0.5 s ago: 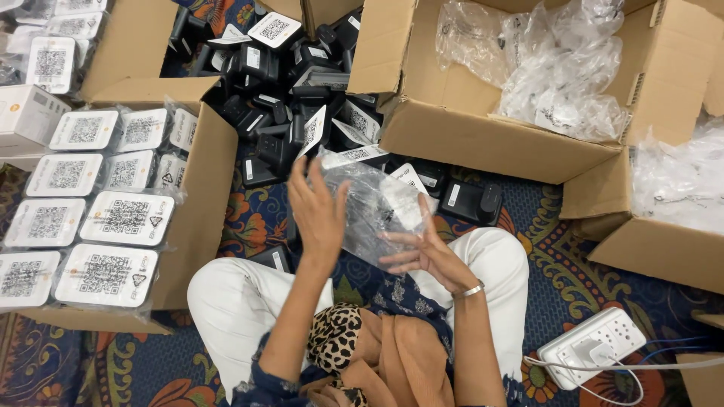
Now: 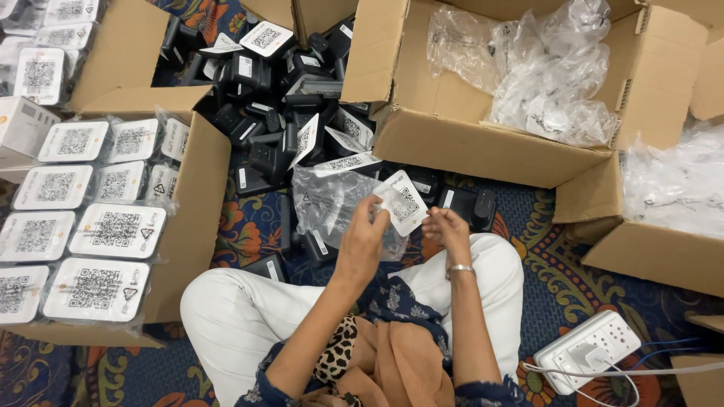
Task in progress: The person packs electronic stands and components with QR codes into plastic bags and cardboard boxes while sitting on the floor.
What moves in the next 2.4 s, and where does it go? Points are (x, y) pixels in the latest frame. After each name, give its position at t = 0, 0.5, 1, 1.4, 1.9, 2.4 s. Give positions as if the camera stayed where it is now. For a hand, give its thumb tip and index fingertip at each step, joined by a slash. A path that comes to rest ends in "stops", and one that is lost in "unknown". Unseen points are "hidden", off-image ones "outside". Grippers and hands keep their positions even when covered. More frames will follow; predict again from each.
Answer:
clear plastic bag: (339, 209) (335, 204) (341, 201) (366, 201) (418, 239) (403, 208)
black stand with white QR code face: (400, 202) (389, 214) (426, 196) (511, 207) (483, 250) (467, 241)
left hand: (377, 228)/(383, 216) (347, 225)/(348, 203) (344, 223)/(353, 205) (366, 219)/(380, 183) (403, 214)/(422, 189) (406, 238)/(429, 203)
right hand: (433, 210)/(424, 214) (392, 237)/(403, 225) (425, 211)/(428, 205) (513, 215)/(499, 198) (509, 224)/(494, 217) (472, 226)/(471, 224)

